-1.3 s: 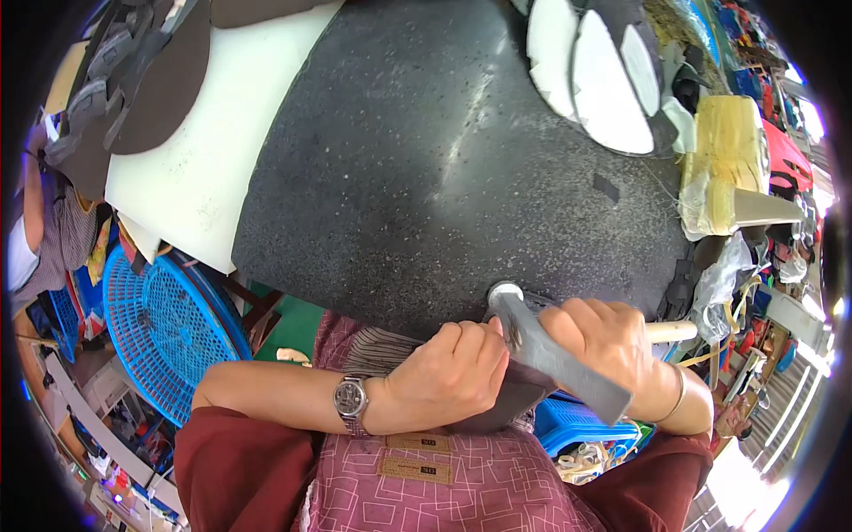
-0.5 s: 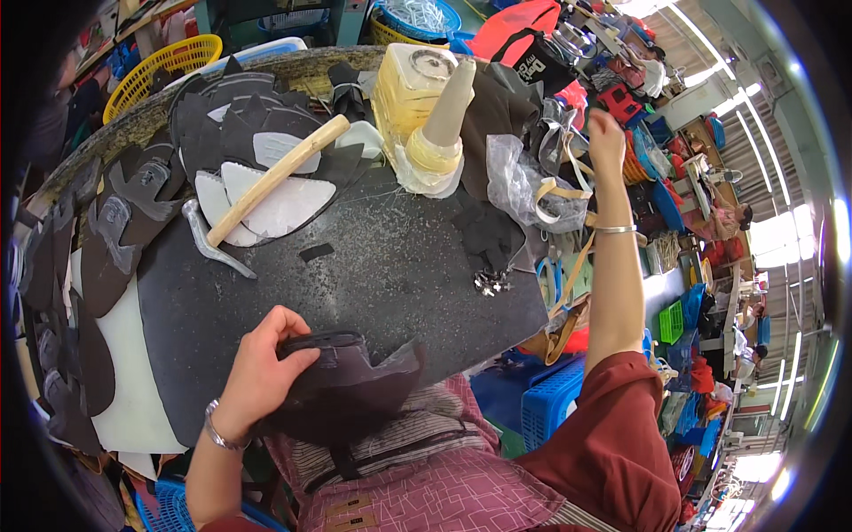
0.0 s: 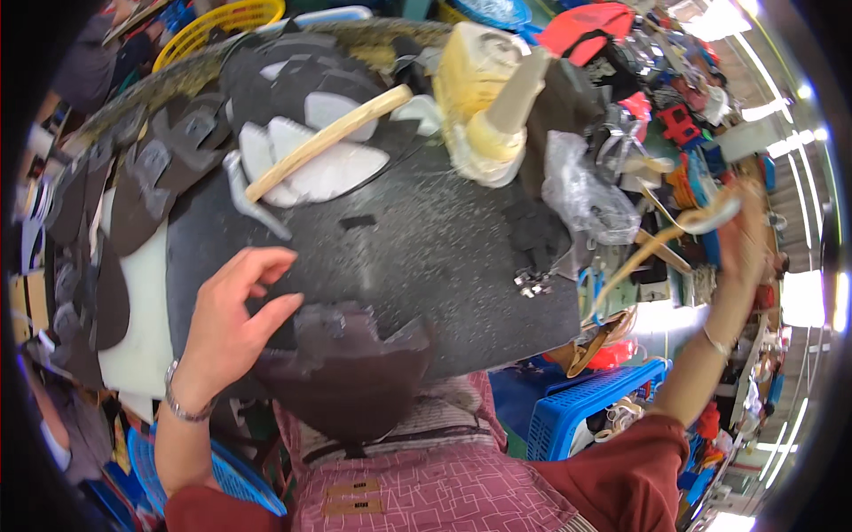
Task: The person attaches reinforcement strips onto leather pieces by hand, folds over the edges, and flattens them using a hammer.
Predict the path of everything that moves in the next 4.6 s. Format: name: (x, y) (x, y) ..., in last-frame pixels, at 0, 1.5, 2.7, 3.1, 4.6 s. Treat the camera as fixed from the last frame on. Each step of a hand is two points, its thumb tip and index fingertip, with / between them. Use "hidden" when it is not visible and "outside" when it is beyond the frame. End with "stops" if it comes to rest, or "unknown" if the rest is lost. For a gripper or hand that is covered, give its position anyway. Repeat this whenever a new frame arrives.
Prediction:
dark brown leather shoe upper: (349, 372) (328, 381) (349, 372) (361, 369) (367, 376)
reinforcement tape strip with tan backing: (659, 239) (377, 332) (431, 357) (665, 244) (615, 277)
left hand: (299, 296)/(293, 253) (314, 334)/(321, 287) (360, 330)/(354, 321) (363, 342)/(349, 303) (324, 349)/(333, 323)
right hand: (750, 200)/(744, 187) (354, 337)/(356, 330) (455, 384)/(449, 374) (680, 227)/(671, 220) (385, 340)/(365, 323)

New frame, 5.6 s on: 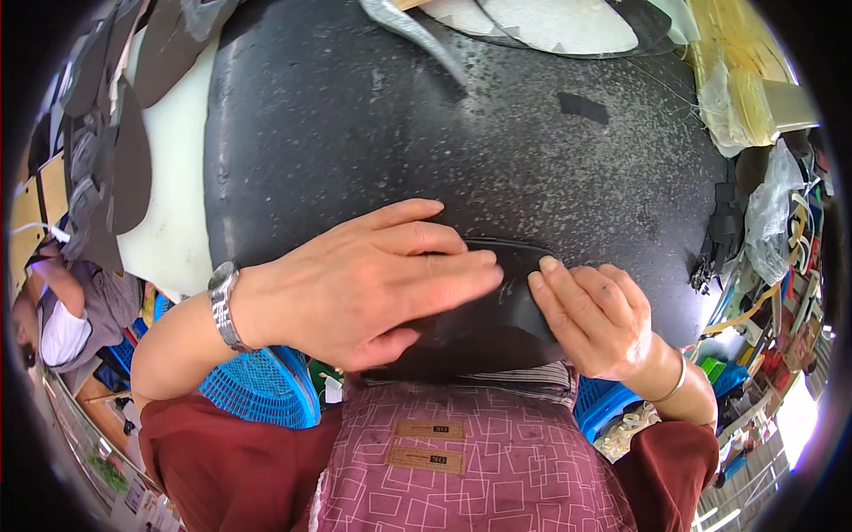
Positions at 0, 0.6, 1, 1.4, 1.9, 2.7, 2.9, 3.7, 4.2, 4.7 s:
hammer with wooden handle: (410, 11) (410, 11) (410, 11) (410, 11) (410, 11) (508, 11) (571, 174) (621, 251) (611, 233) (613, 237)
dark brown leather shoe upper: (477, 319) (495, 311) (501, 306) (521, 299) (73, 240) (148, 415) (148, 415) (148, 415) (148, 415) hidden
dark brown leather shoe upper with glue smear: hidden hidden hidden hidden (45, 318) (45, 318) (63, 251) (49, 219) (170, 79) (340, 174)
dark brown leather shoe upper: hidden hidden hidden hidden (79, 77) (79, 77) (79, 77) (79, 77) (79, 77) (101, 46)
dark brown leather shoe upper: hidden hidden hidden hidden hidden hidden hidden (86, 66) (86, 66) (128, 26)
left hand: (411, 322)/(481, 272) (448, 357)/(493, 267) (450, 372)/(531, 312) (499, 315)/(529, 238) (116, 150)/(113, 146) (119, 228)/(95, 229) (132, 130)/(110, 127) (83, 165)/(75, 142) outside (126, 70)/(120, 29)
right hand: (558, 305)/(546, 278) (557, 302)/(545, 290) (573, 315)/(574, 300) (605, 294)/(589, 287) (552, 18)/outside (464, 38)/(457, 11) (526, 180)/(524, 153) (582, 253)/(590, 235) (578, 236)/(584, 215) (578, 239)/(581, 214)

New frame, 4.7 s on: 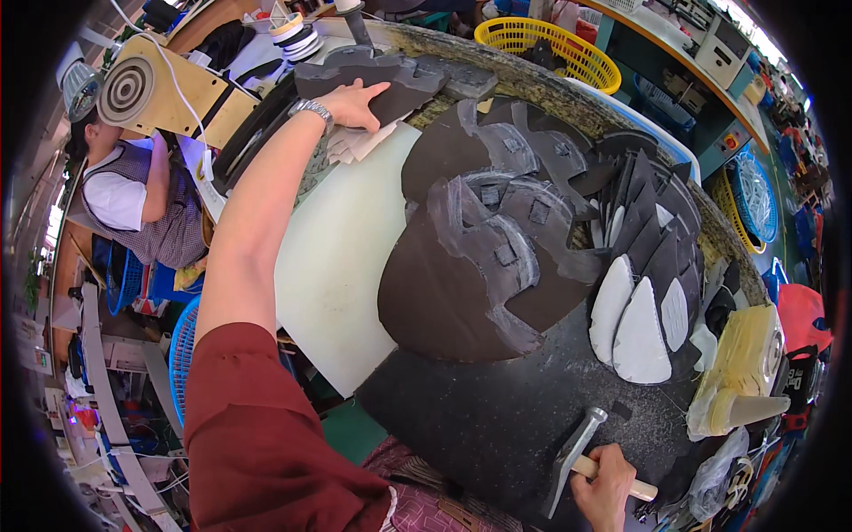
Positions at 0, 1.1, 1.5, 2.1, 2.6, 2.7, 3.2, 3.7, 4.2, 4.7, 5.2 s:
hammer with wooden handle: (602, 473) (579, 427) (576, 351) (568, 349) (573, 354) (571, 355) (656, 466) outside outside outside outside
dark brown leather shoe upper: (366, 80) (479, 305) (479, 279) (477, 297) (478, 315) (494, 296) outside (503, 526) (516, 523) (517, 516) (511, 526)
dark brown leather shoe upper: (399, 100) (409, 304) (426, 261) stops
left hand: (367, 130)/(384, 83) (492, 238)/(493, 216) (498, 218)/(491, 202) (480, 225)/(463, 199) (491, 247)/(467, 232) (476, 227)/(459, 203) (523, 504)/(544, 500) (544, 492)/(549, 491) (513, 494)/(540, 493) (522, 496)/(542, 493) (511, 500)/(532, 497)
right hand: (581, 470)/(591, 457) (545, 424)/(555, 412) (555, 355)/(572, 350) (554, 355)/(567, 347) (556, 367)/(572, 358) (556, 368)/(572, 359) (622, 475)/(632, 459) outside outside outside outside/(574, 530)

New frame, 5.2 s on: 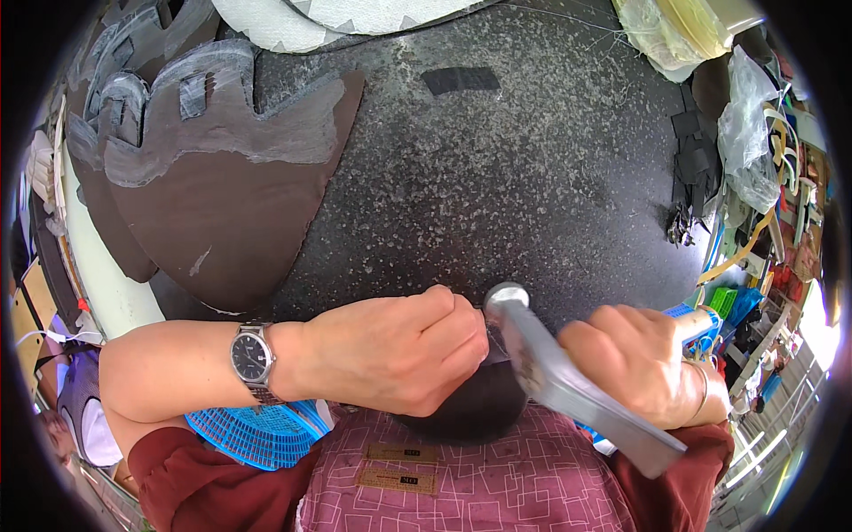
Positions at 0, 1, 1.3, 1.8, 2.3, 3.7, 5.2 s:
hammer with wooden handle: (592, 364) (593, 362) (587, 358) (583, 353) (579, 356) (547, 367) (515, 368)
dark brown leather shoe upper: (459, 392) (459, 386) (484, 386) (493, 382) (479, 389) (475, 387) (489, 384)
left hand: (439, 343)/(464, 322) (434, 350)/(462, 320) (446, 351)/(448, 324) (433, 365)/(432, 334) (422, 364)/(430, 330) (404, 361)/(405, 343) (425, 388)/(419, 362)
right hand: (565, 356)/(576, 342) (575, 350)/(578, 333) (573, 348)/(572, 332) (570, 345)/(563, 332) (564, 348)/(560, 338) (529, 357)/(518, 345) (502, 363)/(485, 348)

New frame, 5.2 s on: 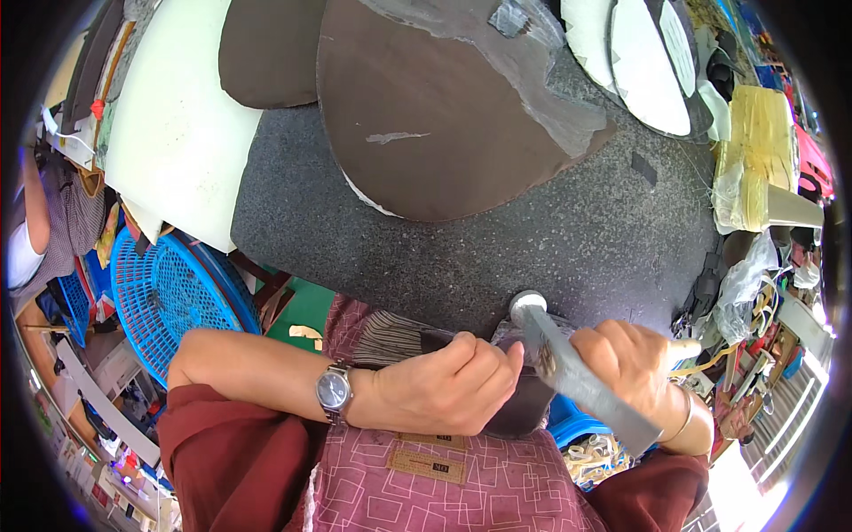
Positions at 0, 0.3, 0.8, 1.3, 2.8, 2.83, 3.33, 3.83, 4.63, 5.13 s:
hammer with wooden handle: (592, 366) (599, 368) (776, 318) (702, 176) (615, 380) (611, 378) (617, 378) (611, 379) (627, 377) (629, 377)
dark brown leather shoe upper with glue smear: (439, 104) (439, 104) (439, 104) (394, 91) (481, 389) (480, 389) (493, 386) (483, 387) (495, 393) (504, 395)
dark brown leather shoe upper: (516, 388) (516, 393) (626, 172) stops
left hand: (491, 369)/(501, 343) (495, 368)/(507, 343) (652, 68)/(643, 24) outside (507, 321)/(536, 308) (506, 320)/(534, 308) (511, 327)/(532, 309) (527, 324)/(552, 305) (528, 334)/(552, 322) (522, 334)/(541, 320)
right hand: (575, 362)/(581, 343) (574, 368)/(584, 345) (757, 299)/(768, 292) (671, 165)/(672, 157) (592, 377)/(607, 350) (590, 375)/(605, 350) (594, 371)/(608, 345) (588, 378)/(599, 354) (609, 375)/(621, 351) (611, 372)/(620, 350)

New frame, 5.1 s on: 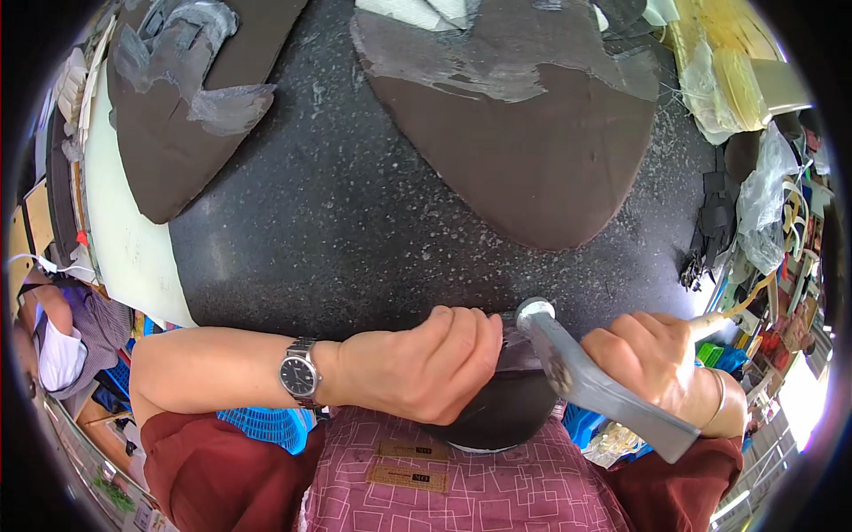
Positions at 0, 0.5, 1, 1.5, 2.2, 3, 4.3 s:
hammer with wooden handle: (612, 368) (604, 370) (595, 370) (586, 367) (574, 369) (573, 359) (571, 362)
dark brown leather shoe upper with glue smear: (495, 395) (496, 397) (491, 398) (482, 400) (469, 404) (455, 396) (474, 405)
left hand: (468, 341)/(483, 324) (460, 358)/(471, 331) (458, 362)/(466, 333) (437, 363)/(453, 337) (434, 368)/(441, 345) (434, 340)/(434, 315) (442, 360)/(442, 334)
right hand: (591, 363)/(591, 339) (587, 363)/(582, 341) (581, 359)/(576, 344) (570, 359)/(566, 346) (553, 370)/(546, 350) (560, 348)/(546, 325) (548, 359)/(541, 334)

